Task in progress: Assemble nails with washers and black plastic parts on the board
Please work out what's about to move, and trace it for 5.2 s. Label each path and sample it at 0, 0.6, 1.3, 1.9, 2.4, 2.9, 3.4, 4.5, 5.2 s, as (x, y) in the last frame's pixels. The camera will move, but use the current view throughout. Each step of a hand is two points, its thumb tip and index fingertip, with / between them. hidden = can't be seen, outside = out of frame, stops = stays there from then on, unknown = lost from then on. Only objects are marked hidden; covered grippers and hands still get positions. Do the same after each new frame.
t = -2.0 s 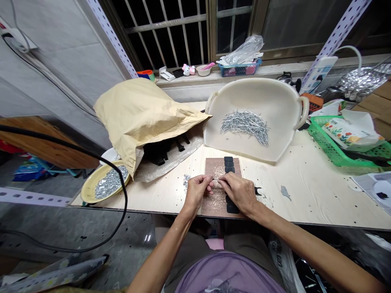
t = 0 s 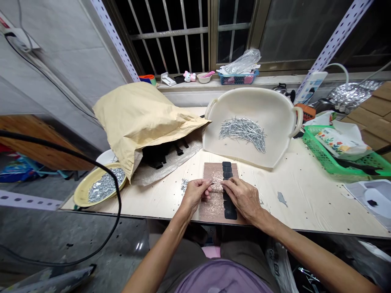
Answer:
black plastic part with nail: (220, 183) (263, 168) (263, 165) (262, 166) hidden hidden hidden hidden hidden
bunch of black plastic parts: hidden hidden hidden hidden hidden hidden (166, 155) (160, 153) (188, 151)
left hand: (213, 179)/(212, 188) (216, 183)/(217, 180) (212, 182)/(213, 176) (211, 182)/(211, 176) (180, 154)/(181, 153) (177, 151)/(179, 149) (174, 151)/(176, 156) (167, 146)/(171, 153) (194, 155)/(193, 157)
right hand: (226, 187)/(222, 184) (241, 170)/(238, 170) stops

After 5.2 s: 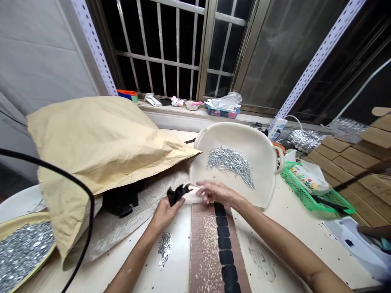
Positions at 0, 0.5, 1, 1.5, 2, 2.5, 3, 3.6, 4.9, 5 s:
bunch of black plastic parts: (177, 194) (150, 199) (142, 202) (174, 194) (133, 225) (123, 226) (179, 192) (192, 191) (197, 194) (197, 193)
left hand: (184, 200)/(183, 202) (163, 190)/(162, 192) (152, 190)/(153, 195) (188, 196)/(187, 190) (159, 222)/(155, 219) (147, 218)/(149, 216) (195, 195)/(193, 192) (209, 199)/(207, 198) stops
right hand: (203, 183)/(199, 186) (171, 176)/(170, 178) (163, 184)/(162, 182) (188, 209)/(178, 194) (156, 186)/(156, 190) (159, 193)/(160, 194) (195, 208)/(191, 201) (237, 175)/(234, 177) (223, 177)/(223, 171) (221, 180)/(223, 173)

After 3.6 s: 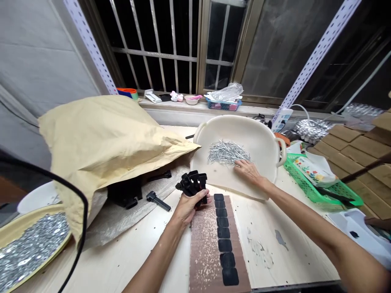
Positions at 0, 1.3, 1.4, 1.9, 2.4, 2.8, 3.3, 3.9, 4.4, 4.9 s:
bunch of black plastic parts: (192, 184) (196, 187) (196, 186) (195, 185) (194, 185) (198, 187) (198, 190) (197, 186) (193, 184) (199, 188)
silver nail: hidden hidden hidden hidden hidden (220, 165) (202, 177) hidden hidden hidden
left hand: (208, 192)/(207, 190) (210, 195)/(208, 189) (209, 194)/(208, 189) (209, 194)/(208, 189) (207, 194)/(206, 191) (208, 196)/(207, 192) (210, 200)/(208, 193) (210, 198)/(209, 192) (205, 195)/(204, 190) (208, 198)/(207, 187)
right hand: (238, 168)/(235, 171) (219, 171)/(220, 164) (218, 173)/(220, 166) (243, 167)/(246, 169) (253, 168)/(252, 169) (225, 166)/(223, 160) (204, 177)/(203, 177) (220, 175)/(217, 156) (251, 171)/(250, 173) (222, 156)/(222, 141)

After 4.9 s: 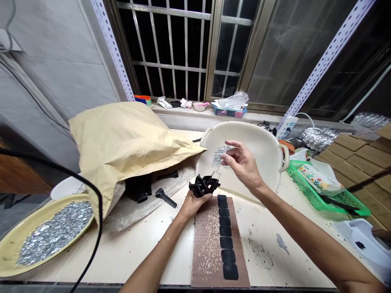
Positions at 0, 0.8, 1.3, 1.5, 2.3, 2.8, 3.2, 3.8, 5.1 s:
bunch of black plastic parts: (203, 186) (200, 184) (200, 179) (206, 181) (220, 183) (209, 180) (196, 176) (212, 182) (232, 185)
left hand: (212, 195)/(211, 185) (209, 191)/(208, 186) (214, 189)/(210, 186) (217, 191)/(212, 189) (230, 194)/(227, 194) (220, 190)/(218, 190) (209, 185)/(204, 183) (219, 193)/(216, 191) (243, 198)/(237, 195)
right hand: (226, 156)/(226, 144) (247, 170)/(248, 173) (260, 179)/(259, 180) (262, 169)/(260, 169) (248, 168)/(240, 160) (234, 170)/(236, 172) unknown

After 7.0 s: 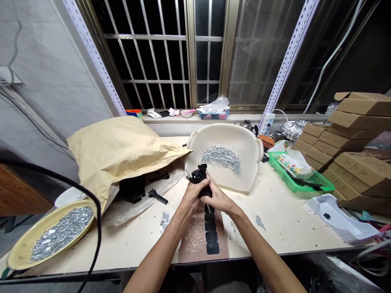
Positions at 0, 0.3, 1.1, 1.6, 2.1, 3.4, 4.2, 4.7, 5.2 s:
bunch of black plastic parts: (200, 177) (197, 174) (200, 175) (169, 167) (178, 170) (189, 184) stops
black plastic part with nail: hidden hidden hidden hidden hidden hidden (146, 203) (159, 209) outside
left hand: (211, 182)/(209, 177) (208, 182)/(203, 175) (209, 188)/(206, 183) (185, 173)/(183, 176) (183, 178)/(180, 173) unknown
right hand: (203, 197)/(202, 173) (200, 198)/(204, 172) (197, 182)/(199, 169) (208, 185)/(211, 172) (210, 192)/(210, 186) (215, 206)/(216, 194) (209, 213)/(209, 203) (208, 199)/(207, 192) (189, 251)/(191, 253)

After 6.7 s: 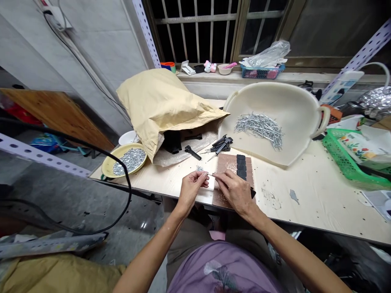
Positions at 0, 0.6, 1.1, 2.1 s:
left hand: (208, 174)/(208, 175) (213, 175)/(212, 173) (215, 175)/(214, 174) (218, 176)/(216, 177)
right hand: (219, 181)/(213, 175) (222, 181)/(218, 178) (223, 180)/(224, 180) (225, 181)/(225, 183)

